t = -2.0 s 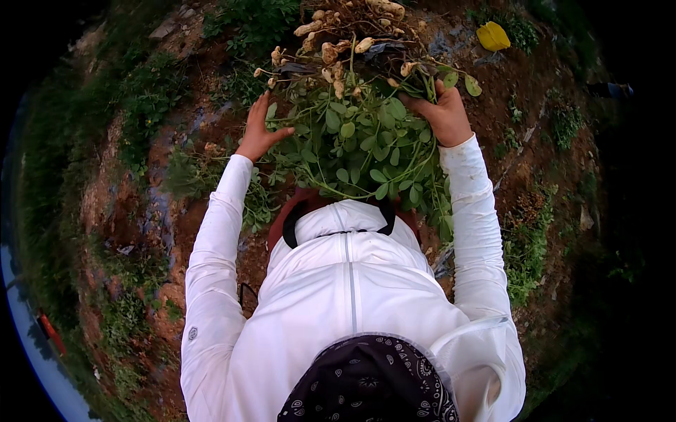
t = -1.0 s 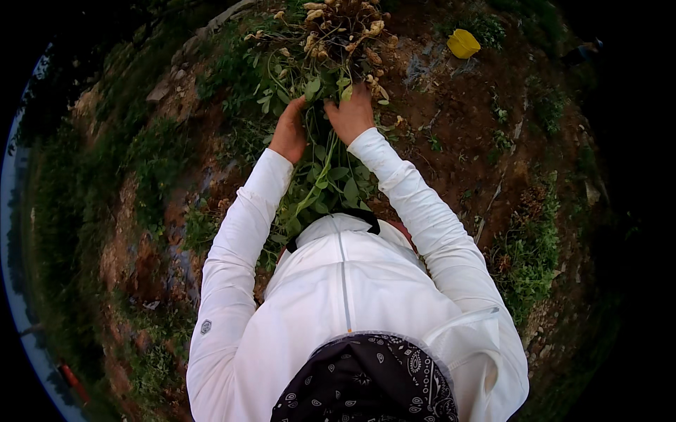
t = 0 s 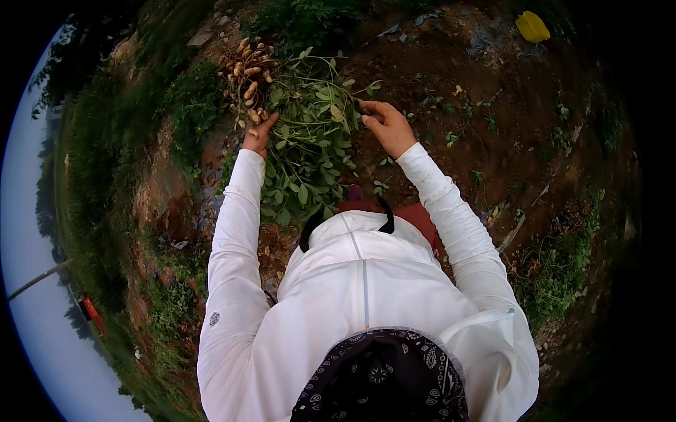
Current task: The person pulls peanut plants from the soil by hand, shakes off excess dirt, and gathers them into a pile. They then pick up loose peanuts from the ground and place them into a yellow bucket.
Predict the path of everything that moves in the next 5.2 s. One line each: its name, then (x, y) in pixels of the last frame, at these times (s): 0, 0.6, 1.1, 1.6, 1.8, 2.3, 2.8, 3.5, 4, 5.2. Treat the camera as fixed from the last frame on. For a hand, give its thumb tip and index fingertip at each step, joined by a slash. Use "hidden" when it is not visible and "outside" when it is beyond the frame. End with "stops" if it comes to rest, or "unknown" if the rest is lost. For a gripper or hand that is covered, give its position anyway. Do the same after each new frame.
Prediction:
bunch of leafy peanut plants with pods: (290, 121) (311, 122) (327, 122) (342, 121) (340, 109) (395, 106) (499, 149) (589, 312) (578, 243) hidden
left hand: (276, 112)/(266, 112) (302, 126)/(300, 114) (310, 119)/(305, 109) (309, 109)/(311, 102) (290, 92)/(297, 80) (367, 68)/(373, 68) (465, 93)/(474, 102) (566, 308)/(555, 308) (521, 178)/(514, 177) (266, 166)/(249, 159)
right hand: (365, 117)/(364, 105) (333, 61)/(351, 26) (381, 68)/(391, 59) (434, 81)/(432, 69) (445, 89)/(436, 76) (357, 139)/(398, 113) (446, 155)/(486, 146) (577, 339)/(588, 333) (511, 189)/(514, 184) (339, 190)/(339, 183)

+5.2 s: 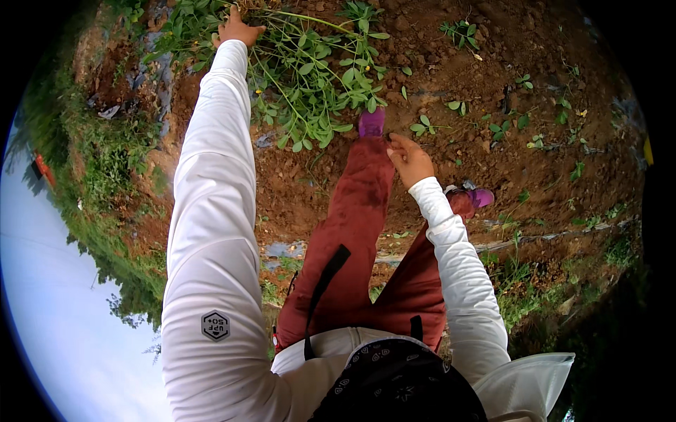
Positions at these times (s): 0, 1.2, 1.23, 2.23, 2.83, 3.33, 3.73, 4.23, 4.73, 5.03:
sprawling peanut plant with small leaves: (301, 69) (427, 112) (428, 114) (450, 92) (400, 93) (408, 98) (445, 91) (462, 58) stops
peanut plant with broad leaves and yellow flowers: (190, 26) (190, 26) (190, 26) (190, 26) (190, 26) (226, 74) (255, 84) (241, 93) (205, 95) (222, 102)
left hand: (260, 26)/(229, 6) (351, 53)/(342, 40) (341, 53)/(333, 40) (283, 73)/(279, 47) (248, 42)/(264, 25) (297, 64)/(289, 55) (304, 70)/(298, 66) (298, 86)/(293, 77) (299, 63)/(283, 62) (310, 74)/(280, 76)
right hand: (390, 151)/(395, 132) (427, 116)/(443, 99) (431, 114)/(448, 98) (446, 108)/(466, 96) (377, 116)/(386, 96) (386, 115)/(401, 101) (435, 103)/(454, 92) (367, 53)/(391, 34) (303, 96)/(312, 95) (321, 101)/(328, 104)

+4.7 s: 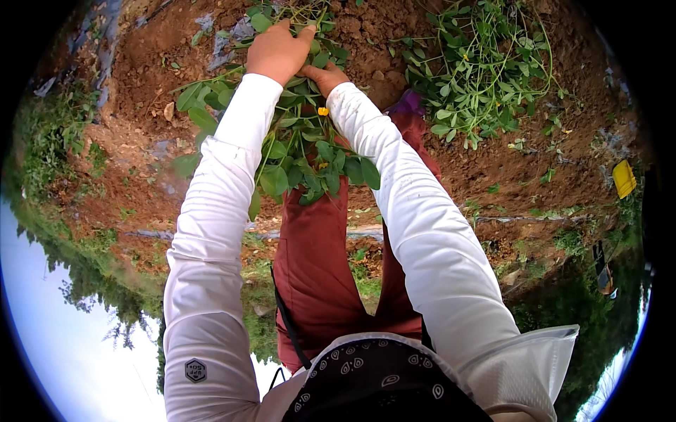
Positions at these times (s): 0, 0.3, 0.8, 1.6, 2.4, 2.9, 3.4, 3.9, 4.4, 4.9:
peanut plant with broad leaves and yellow flowers: (290, 105) (296, 98) (340, 104) (376, 104) (390, 103) (400, 71) (412, 85) (508, 287) (503, 149) (464, 138)
left hand: (313, 19)/(281, 13) (314, 35)/(265, 31) (377, 115)/(370, 111) (353, 55)/(352, 67) (335, 39)/(339, 44) (346, 41)/(352, 45) (350, 31)/(351, 33) (413, 119)/(404, 113) (390, 65)/(350, 46) (346, 98)/(340, 89)
right hand: (298, 63)/(304, 60) (314, 70)/(317, 72) (336, 69)/(333, 71) (363, 105)/(362, 107) (356, 91)/(365, 77) (361, 101)/(374, 93) (370, 102)/(378, 78) (405, 219)/(421, 197) (409, 104)/(408, 101) (443, 112)/(442, 103)

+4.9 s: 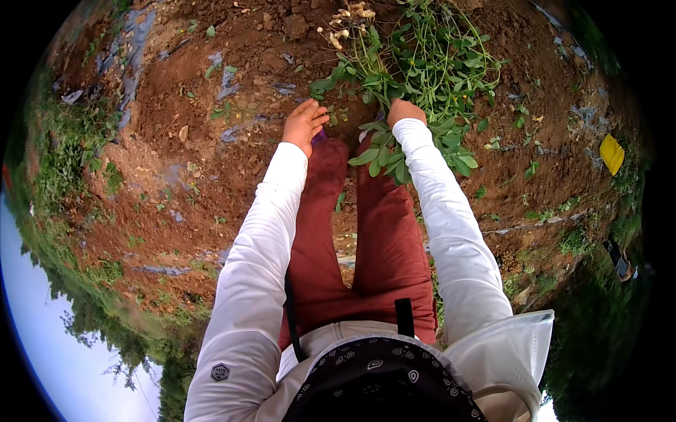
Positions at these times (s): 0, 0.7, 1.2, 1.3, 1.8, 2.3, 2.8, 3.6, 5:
sprawling peanut plant with small leaves: (444, 58) (444, 58) (444, 58) (431, 62) (432, 83) (421, 96) (427, 297) hidden (456, 333)
peanut plant with broad leaves and yellow flowers: (389, 95) (346, 86) (337, 78) (343, 82) (367, 92) (308, 113) (256, 251) hidden (460, 311)
left hand: (315, 102)/(313, 101) (356, 70)/(348, 66) (346, 73)/(331, 63) (353, 74)/(338, 65) (369, 67)/(367, 74) (317, 104)/(301, 113) (277, 288)/(244, 205) unknown
right hand: (397, 105)/(396, 100) (382, 111)/(396, 88) (426, 51)/(457, 45) (415, 55)/(438, 50) (381, 120)/(375, 92) (417, 144)/(430, 121) (423, 166)/(472, 108) unknown

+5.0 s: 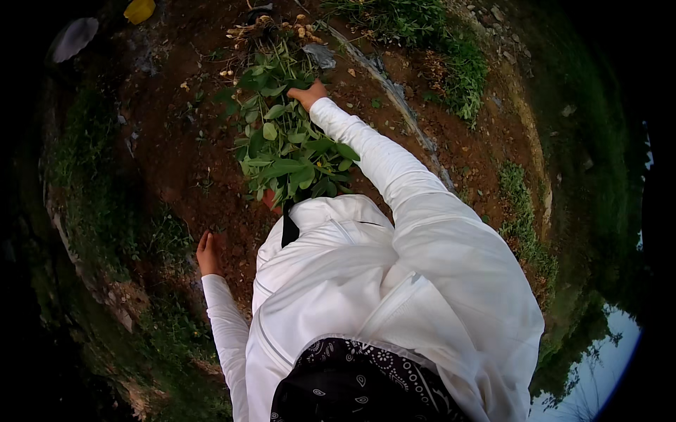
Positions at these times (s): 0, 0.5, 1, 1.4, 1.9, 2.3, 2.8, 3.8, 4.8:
sprawling peanut plant with small leaves: (290, 105) (407, 47) (481, 22) hidden hidden hidden hidden hidden hidden
peanut plant with broad leaves and yellow flowers: (277, 116) (401, 60) (491, 19) hidden hidden hidden hidden hidden hidden
handful of loose peanuts: hidden hidden hidden hidden hidden hidden (204, 170) hidden (228, 191)
left hand: (209, 234)/(207, 230) (267, 136)/(256, 134) (414, 57)/(407, 55) (305, 103)/(299, 107) (240, 208)/(242, 209) (223, 220)/(227, 221) (213, 178)/(214, 182) (208, 186)/(209, 188) (228, 193)/(233, 191)
right hand: (285, 91)/(315, 81) (406, 61)/(428, 42) (494, 39)/(490, 17) (363, 70)/(351, 62) (232, 141)/(224, 139) (205, 182)/(202, 182) (216, 159)/(218, 159) (202, 170)/(207, 171) (228, 194)/(228, 190)

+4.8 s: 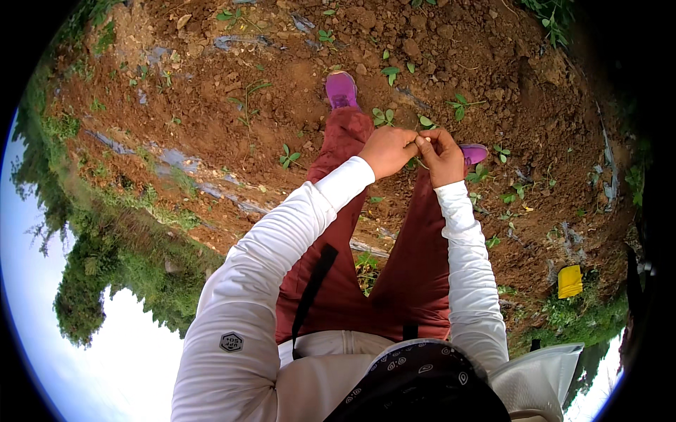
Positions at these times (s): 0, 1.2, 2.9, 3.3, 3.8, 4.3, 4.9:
handful of loose peanuts: (423, 139) (271, 31) outside outside outside outside outside
left hand: (420, 146)/(412, 144) (245, 36)/(246, 10) (186, 13)/(183, 14) outside outside outside outside
right hand: (421, 136)/(424, 137) (275, 17)/(275, 24) outside outside outside outside outside

